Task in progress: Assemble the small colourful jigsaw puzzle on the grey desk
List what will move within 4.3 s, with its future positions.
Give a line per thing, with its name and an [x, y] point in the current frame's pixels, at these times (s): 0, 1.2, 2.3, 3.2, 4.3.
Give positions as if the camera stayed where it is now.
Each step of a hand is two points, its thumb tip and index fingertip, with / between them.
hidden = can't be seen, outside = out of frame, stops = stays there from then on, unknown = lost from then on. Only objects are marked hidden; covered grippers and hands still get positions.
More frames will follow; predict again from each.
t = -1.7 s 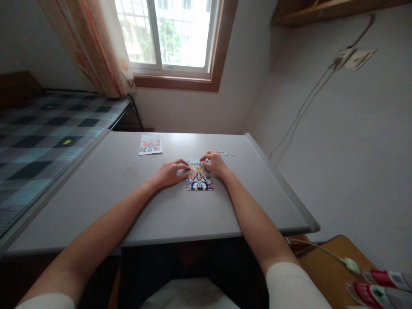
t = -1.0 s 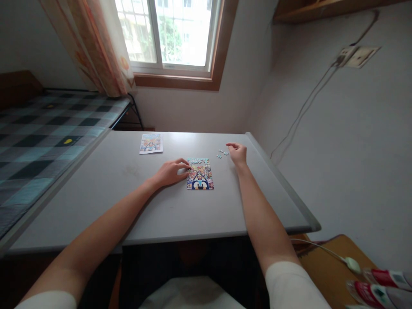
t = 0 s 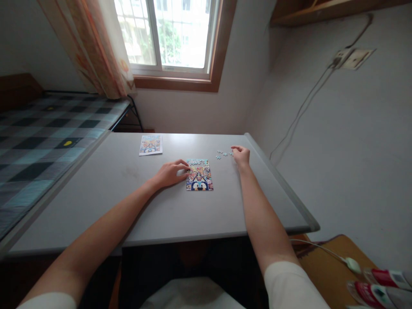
small light-blue jigsaw piece: [226, 154] [226, 154] [226, 152] [203, 158] [202, 160]
right hand: [234, 150]/[230, 148] [229, 155]/[227, 153] [226, 154]/[226, 151] [203, 159]/[203, 159] [202, 162]/[201, 162]

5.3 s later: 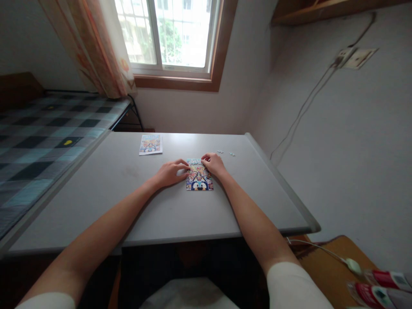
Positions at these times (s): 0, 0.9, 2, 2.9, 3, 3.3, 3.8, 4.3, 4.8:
small light-blue jigsaw piece: [232, 154] [232, 154] [232, 154] [231, 154] [228, 153] [223, 153] [224, 153] [229, 152] [232, 154]
right hand: [202, 161]/[201, 161] [204, 162]/[202, 162] [214, 153]/[212, 152] [232, 154]/[231, 153] [229, 154]/[228, 153] [223, 155]/[222, 155] [226, 154]/[223, 154] [231, 151]/[227, 150] [238, 153]/[237, 152]

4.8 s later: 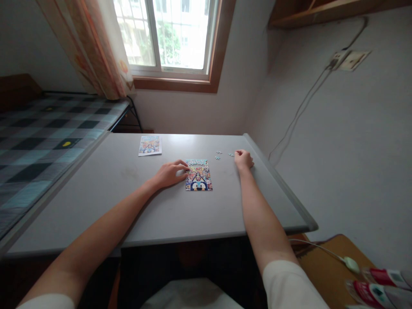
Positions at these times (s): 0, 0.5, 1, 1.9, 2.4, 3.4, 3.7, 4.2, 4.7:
small light-blue jigsaw piece: [230, 154] [231, 155] [231, 155] [208, 152] [193, 162] [194, 162] [192, 163] [193, 163] hidden
right hand: [237, 154]/[235, 153] [233, 156]/[233, 155] [232, 156]/[233, 155] [209, 152]/[210, 152] [194, 164]/[193, 164] [197, 163]/[194, 163] [193, 166]/[189, 166] [200, 161]/[195, 160] [225, 154]/[223, 153]

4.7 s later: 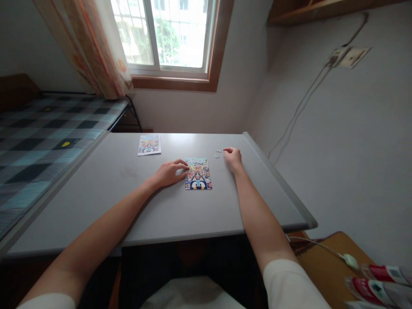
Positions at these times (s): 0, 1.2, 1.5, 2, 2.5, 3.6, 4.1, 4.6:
small light-blue jigsaw piece: [217, 156] [217, 156] [213, 155] [222, 154] [221, 154] [204, 154] [197, 160] [196, 161]
right hand: [225, 153]/[223, 151] [217, 158]/[218, 156] [213, 156]/[213, 154] [222, 154]/[221, 153] [221, 154]/[221, 153] [204, 158]/[203, 153] [199, 162]/[195, 162] [198, 164]/[195, 163]

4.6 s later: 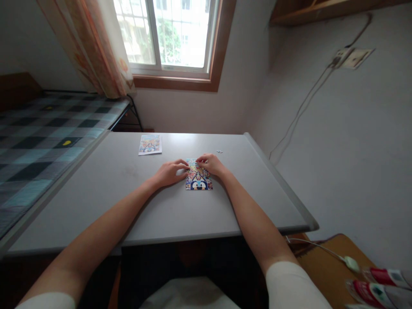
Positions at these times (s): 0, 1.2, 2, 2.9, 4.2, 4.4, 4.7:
small pale-blue patterned jigsaw piece: [220, 152] [220, 152] [220, 152] [220, 152] [215, 153] [207, 155] [204, 159]
right hand: [198, 164]/[195, 163] [200, 161]/[200, 161] [199, 164]/[197, 164] [198, 165]/[196, 165] [216, 155]/[216, 154] [207, 156]/[207, 156] [203, 161]/[203, 160]

